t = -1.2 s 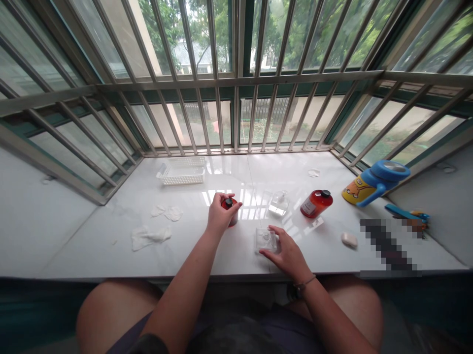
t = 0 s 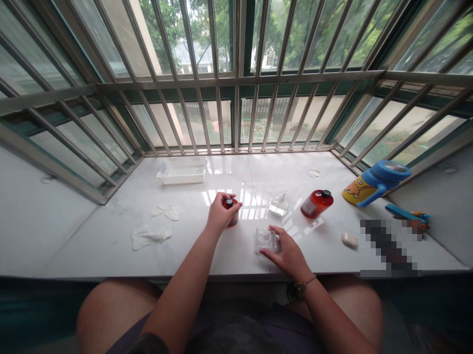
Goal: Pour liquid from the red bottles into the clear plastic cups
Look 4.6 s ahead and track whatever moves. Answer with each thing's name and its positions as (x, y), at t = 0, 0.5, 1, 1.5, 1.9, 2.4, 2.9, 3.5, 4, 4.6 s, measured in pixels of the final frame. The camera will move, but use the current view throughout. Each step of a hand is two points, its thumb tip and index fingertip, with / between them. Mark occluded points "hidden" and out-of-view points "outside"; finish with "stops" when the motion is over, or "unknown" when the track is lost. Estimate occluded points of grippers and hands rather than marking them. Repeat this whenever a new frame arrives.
white pump top: (160, 235) (160, 235) (160, 235) (164, 235) (167, 231) (266, 228) (268, 235) stops
left hand: (240, 204)/(230, 201) (240, 204)/(234, 204) (240, 210)/(227, 194) (154, 239)/(163, 229) (177, 230)/(175, 224) (268, 233)/(262, 219) (273, 249)/(268, 225) (271, 250)/(268, 233) (271, 249)/(266, 231) (274, 253)/(267, 229)

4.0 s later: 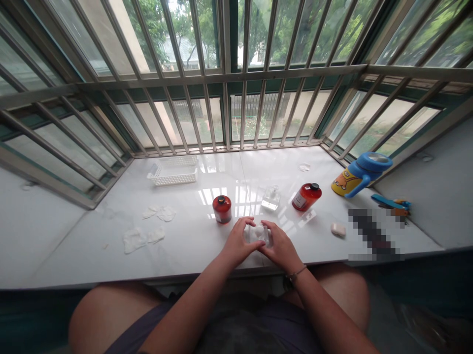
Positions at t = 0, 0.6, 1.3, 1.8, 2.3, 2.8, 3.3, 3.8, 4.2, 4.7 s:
clear square plastic container: (256, 235) (257, 236) (248, 251) (249, 252) (249, 252) (250, 252) (249, 252) (249, 251) (250, 250) (250, 256)
white pump top: (258, 231) (257, 232) (247, 247) (247, 249) (248, 249) (249, 248) (250, 246) (249, 246) (250, 245) (253, 248)
left hand: (263, 244)/(257, 226) (266, 247)/(258, 224) (252, 263)/(247, 238) (249, 265)/(246, 236) (250, 263)/(247, 237) (251, 263)/(247, 237) (250, 261)/(247, 237) (250, 262)/(246, 236) (248, 259)/(244, 234) (252, 273)/(241, 231)
right hand: (258, 242)/(261, 223) (258, 246)/(261, 222) (246, 256)/(250, 241) (249, 258)/(249, 241) (251, 257)/(248, 241) (254, 256)/(253, 245) (251, 255)/(253, 242) (249, 252)/(246, 241) (246, 249)/(250, 248) (251, 248)/(255, 247)

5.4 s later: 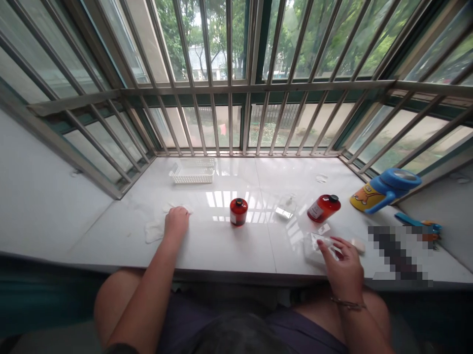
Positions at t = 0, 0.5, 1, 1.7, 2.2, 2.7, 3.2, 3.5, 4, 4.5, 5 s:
red bottle: (239, 212) (239, 212) (239, 212) (239, 212) (239, 212) (244, 225) (239, 237) (238, 237) (238, 236) (239, 236) (279, 202)
red bottle: (324, 208) (324, 208) (324, 208) (324, 208) (324, 208) (324, 208) (324, 208) (324, 208) (311, 206) (240, 197) (240, 197)
clear square plastic container: (316, 250) (317, 250) (320, 255) (319, 241) (319, 237) stops
clear square plastic container: (285, 208) (285, 208) (285, 208) (285, 208) (285, 208) (286, 206) (239, 200) (217, 203) stops
white pump top: (324, 242) (325, 243) (329, 248) (326, 235) (324, 231) stops
white pump top: (289, 201) (289, 201) (289, 201) (289, 201) (289, 201) (289, 199) (239, 192) (216, 195) stops
black bottle cap: (239, 202) (239, 202) (239, 202) (239, 202) (239, 202) (243, 220) (237, 232) (237, 231) (236, 231) (238, 230) (279, 196)
black bottle cap: (334, 199) (334, 199) (334, 199) (334, 199) (334, 199) (334, 199) (334, 199) (334, 199) (319, 194) (241, 187) (241, 187)
small white tissue: (186, 211) (255, 243) (275, 244) (194, 210) (191, 213) stops
left hand: (189, 214)/(190, 216) (253, 250)/(257, 253) (269, 248)/(275, 250) (198, 209)/(198, 208) (245, 214)/(231, 192) (253, 229)/(249, 215) (247, 241)/(244, 226) (247, 240)/(243, 224) (247, 241)/(243, 225) (249, 240)/(243, 224) (289, 206)/(278, 190)
right hand: (321, 243)/(327, 243) (321, 244)/(326, 244) (324, 248)/(329, 247) (323, 236)/(328, 236) (329, 236)/(341, 224) (278, 205)/(291, 198) (235, 205)/(240, 189) (242, 202)/(239, 189) (309, 195)/(320, 195) (261, 196)/(266, 186) (313, 247)/(317, 231)

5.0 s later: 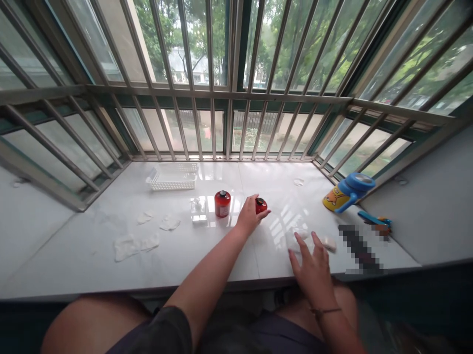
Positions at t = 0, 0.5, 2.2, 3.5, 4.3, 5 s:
red bottle: (222, 204) (222, 204) (239, 242) stops
clear square plastic container: (297, 241) (286, 213) (284, 203) stops
white pump top: (302, 233) (289, 205) (287, 198) stops
black bottle cap: (260, 202) (267, 189) stops
black bottle cap: (222, 194) (222, 194) (241, 238) (237, 236) (201, 239) (174, 241)
left hand: (270, 211)/(259, 195) (262, 237)/(258, 237) unknown
right hand: (292, 250)/(295, 234) (278, 221)/(282, 205) (231, 242)/(237, 229) (225, 250)/(238, 230) stops

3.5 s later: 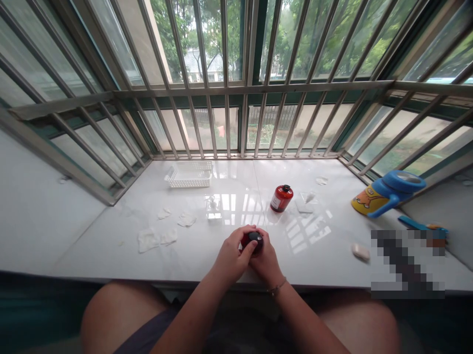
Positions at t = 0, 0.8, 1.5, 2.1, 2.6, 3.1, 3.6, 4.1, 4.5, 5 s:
clear square plastic container: (214, 208) (214, 208) (213, 207) (225, 233) (225, 235) stops
white pump top: (213, 201) (213, 201) (212, 200) (223, 224) (223, 228) (223, 228) (222, 227) (220, 222) stops
black bottle cap: (253, 237) (216, 238) (190, 238) stops
left hand: (254, 244)/(254, 232) (216, 229)/(217, 230) (217, 207)/(212, 199) (226, 226)/(227, 219) (231, 232)/(224, 224) (233, 233)/(223, 225) (232, 233)/(222, 223) (227, 227)/(223, 216) (225, 225)/(223, 219) (223, 226)/(222, 217)

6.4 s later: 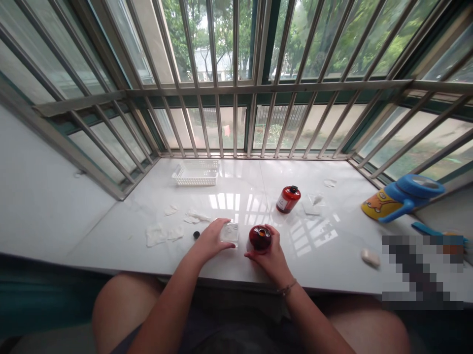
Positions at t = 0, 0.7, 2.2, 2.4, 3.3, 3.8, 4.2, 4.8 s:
red bottle: (259, 239) (261, 238) (241, 255) (243, 256) stops
clear square plastic container: (229, 234) (244, 270) (273, 263) (275, 263) (282, 262) stops
left hand: (233, 246)/(232, 222) (253, 300)/(245, 246) (247, 273)/(247, 240) (249, 275)/(250, 243) (254, 279)/(254, 242) stops
right hand: (247, 251)/(266, 227) (240, 292)/(252, 249) (267, 275)/(275, 249) (269, 274)/(275, 249) (280, 272)/(277, 244) (285, 271)/(276, 243) stops

